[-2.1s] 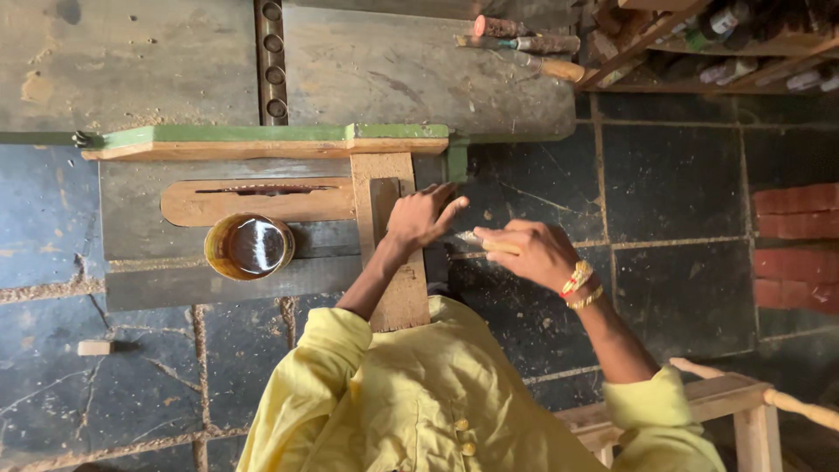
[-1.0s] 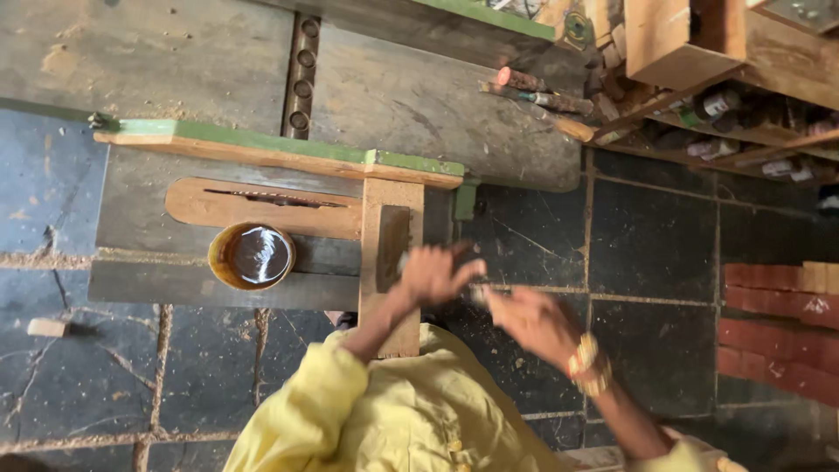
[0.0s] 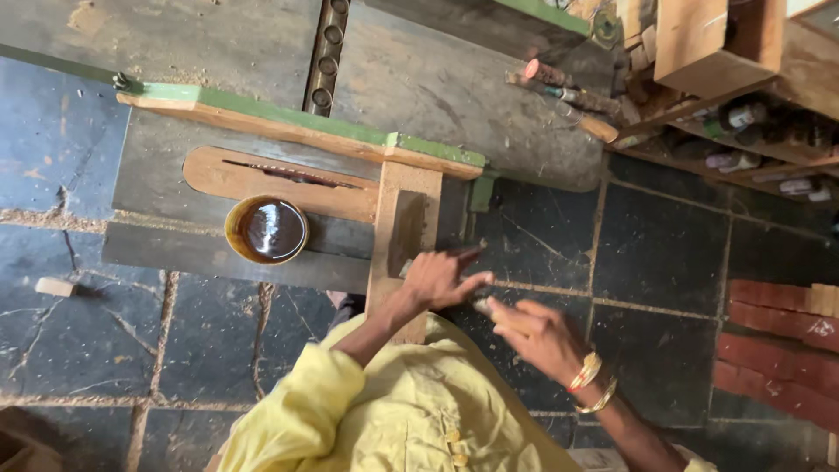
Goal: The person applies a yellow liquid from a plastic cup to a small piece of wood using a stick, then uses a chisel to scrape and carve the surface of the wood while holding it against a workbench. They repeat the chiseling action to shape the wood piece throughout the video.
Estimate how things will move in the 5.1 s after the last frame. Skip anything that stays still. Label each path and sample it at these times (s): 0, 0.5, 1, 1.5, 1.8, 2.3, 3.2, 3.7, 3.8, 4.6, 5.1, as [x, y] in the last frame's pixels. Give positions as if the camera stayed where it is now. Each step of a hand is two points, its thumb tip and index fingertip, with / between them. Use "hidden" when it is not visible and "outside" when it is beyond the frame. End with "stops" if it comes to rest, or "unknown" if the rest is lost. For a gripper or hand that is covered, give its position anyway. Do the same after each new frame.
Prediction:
wide chisel with wooden handle: [478, 304] [476, 290] [479, 268] [479, 259] [475, 314] [478, 292] [476, 284] [471, 270] [463, 249] [467, 269] [469, 251]
left hand: [492, 269]/[482, 239] [486, 268]/[480, 247] [489, 251]/[474, 244] [490, 239]/[479, 229] [486, 279]/[483, 257] [494, 260]/[486, 236] [490, 261]/[491, 235] [475, 255]/[455, 256] [470, 223]/[455, 230] [460, 256]/[462, 251] [468, 235]/[453, 232]
right hand: [500, 314]/[489, 291] [492, 314]/[485, 287] [496, 301]/[487, 274] [499, 295]/[492, 268] [488, 327]/[481, 305] [498, 319]/[491, 287] [490, 311]/[483, 283] [487, 300]/[479, 271] [483, 282]/[476, 253] [484, 300]/[476, 272] [485, 285]/[479, 256]

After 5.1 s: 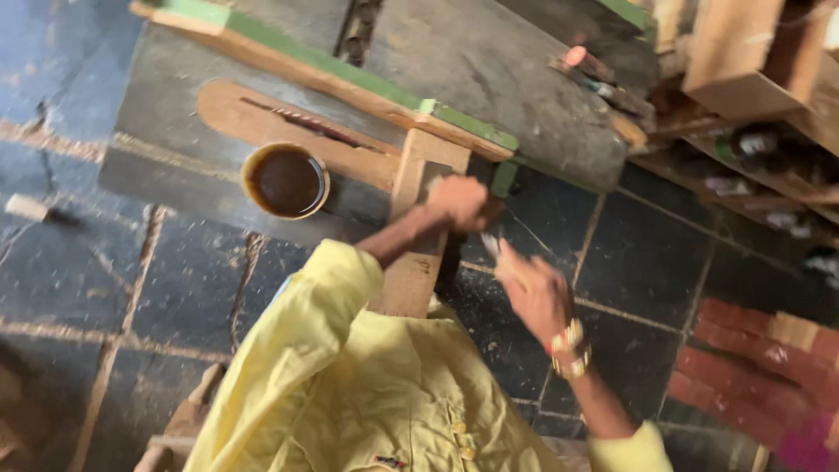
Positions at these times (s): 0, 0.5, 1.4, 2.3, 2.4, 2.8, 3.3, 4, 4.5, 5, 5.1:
wide chisel with wooden handle: [489, 243] [498, 232] [515, 311] [497, 270] [491, 257] [471, 225] [465, 223] [379, 303] [262, 367] [215, 358] [235, 353]
left hand: [488, 227]/[472, 221] [510, 207]/[495, 208] [440, 251]/[452, 241] [385, 225]/[424, 207] [393, 212]/[425, 195] [412, 217]/[426, 203] [393, 216]/[412, 204] [271, 315]/[291, 303] [143, 379]/[163, 356] [103, 373]/[122, 349] [129, 362]/[149, 342]
right hand: [502, 279]/[502, 250] [509, 272]/[512, 246] [523, 336]/[553, 318] [514, 292]/[535, 257] [506, 269]/[524, 227] [465, 214]/[460, 179] [447, 211]/[430, 169] [384, 280]/[376, 243] [268, 354]/[238, 326] [226, 350]/[199, 311] [238, 352]/[226, 312]

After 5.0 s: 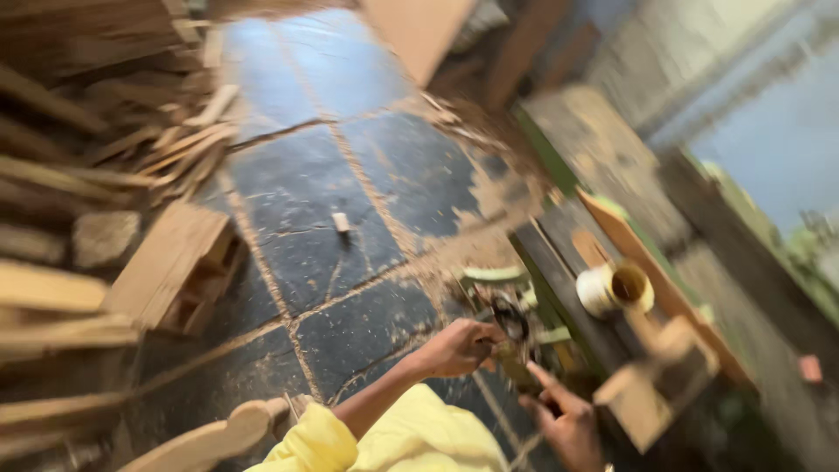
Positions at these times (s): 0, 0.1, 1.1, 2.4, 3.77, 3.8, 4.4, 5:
wide chisel with wooden handle: [540, 393] [556, 399] outside outside [653, 463] [651, 461] [660, 442] [659, 468]
dark rectangular sharpening stone: [680, 378] [680, 378] [640, 377] [672, 412] [707, 405] stops
left hand: [493, 348]/[507, 345] [507, 353]/[523, 352] [644, 362]/[629, 336] [620, 422]/[628, 399] [600, 418]/[598, 406] [602, 411]/[601, 399] [653, 389]/[662, 373] [667, 422]/[672, 401]
right hand: [526, 400]/[535, 362] [542, 405]/[545, 375] outside [647, 454]/[664, 436] [624, 445]/[629, 435] [625, 436]/[628, 429] [611, 426]/[611, 424] [605, 447]/[606, 450]

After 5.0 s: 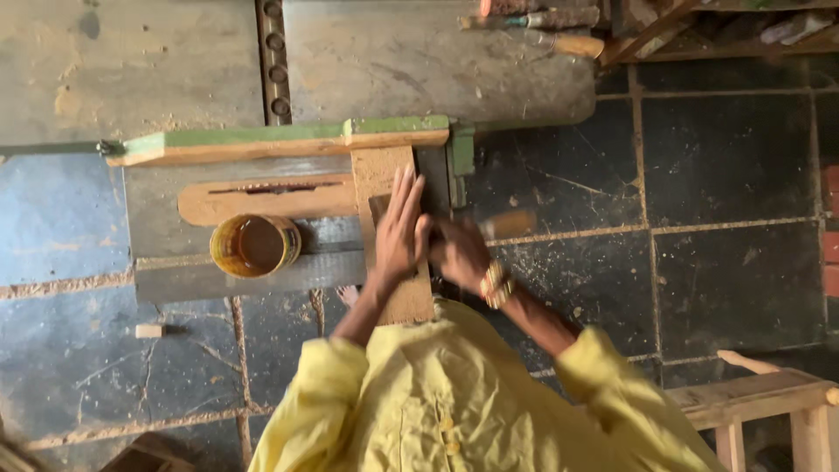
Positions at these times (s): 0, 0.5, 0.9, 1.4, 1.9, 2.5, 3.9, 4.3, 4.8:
left hand: [426, 213]/[419, 176] [386, 217]/[412, 219] [394, 191]/[407, 217] [397, 212]/[410, 238] [386, 205]/[405, 231] [390, 231]/[410, 256] [400, 216]/[422, 243] [389, 222]/[416, 247] [387, 217]/[412, 243]
right hand: [435, 250]/[436, 253] [443, 269]/[427, 263] [439, 240]/[416, 238] [440, 256]/[415, 250] [437, 242]/[416, 239] [433, 265]/[422, 263] [448, 256]/[433, 253] [444, 256]/[418, 255] [449, 252]/[422, 253]

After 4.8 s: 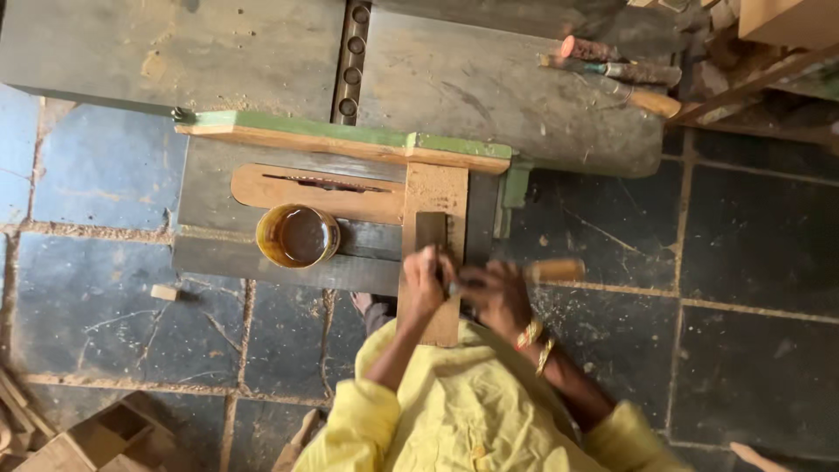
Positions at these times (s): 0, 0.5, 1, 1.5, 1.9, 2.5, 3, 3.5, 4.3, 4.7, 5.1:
wide chisel with wooden handle: [506, 274] [494, 259] [485, 240] [486, 213] [498, 240] [498, 196] [507, 202] [500, 222] [482, 190] [486, 189] [512, 182]
left hand: [420, 235]/[439, 264] [412, 232]/[431, 260] [405, 223]/[420, 250] [410, 199]/[425, 226] [420, 218]/[436, 248] [416, 181]/[435, 210] [421, 180]/[439, 209] [411, 193]/[432, 212] [391, 178]/[415, 210] [394, 172]/[414, 202] [424, 171]/[441, 193]
right hand: [473, 279]/[447, 275] [454, 276]/[435, 274] [447, 268]/[434, 270] [444, 242]/[431, 244] [463, 260]/[444, 258] [469, 232]/[443, 228] [478, 229]/[449, 223] [474, 241]/[444, 235] [434, 223]/[425, 215] [441, 225]/[433, 219] [455, 222]/[460, 208]

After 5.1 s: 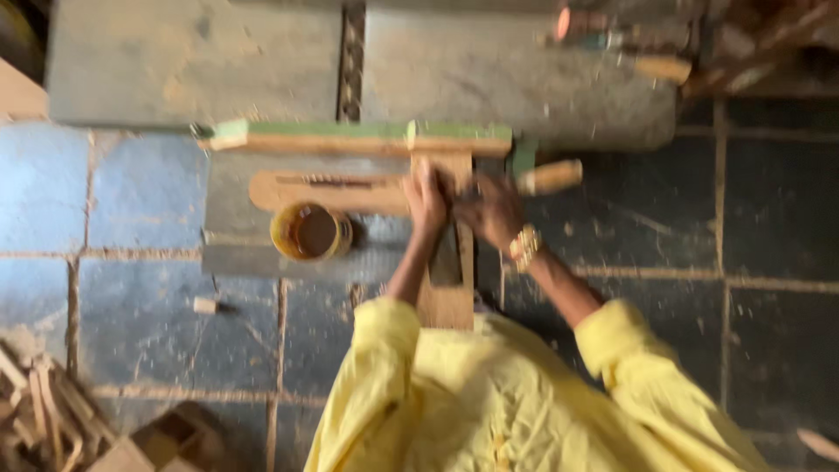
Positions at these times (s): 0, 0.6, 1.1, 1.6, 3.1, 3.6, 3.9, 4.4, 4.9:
wide chisel with wooden handle: [506, 185] [515, 204] [518, 207] [512, 293] [335, 244] [333, 233] [397, 227] [530, 291] [534, 298]
left hand: [423, 181]/[441, 201] [425, 200]/[449, 219] [394, 183]/[412, 183] [496, 266]/[471, 210] [294, 264]/[277, 244] [313, 247]/[294, 228] [305, 262]/[280, 242] [452, 290]/[439, 243] [524, 346]/[525, 279]
right hand: [455, 227]/[459, 214] [465, 232]/[476, 207] [478, 188]/[483, 188] [505, 268]/[482, 262] [355, 257]/[354, 241] [356, 247]/[351, 219] [444, 252]/[443, 217] [593, 333]/[594, 299] [583, 343]/[585, 312]

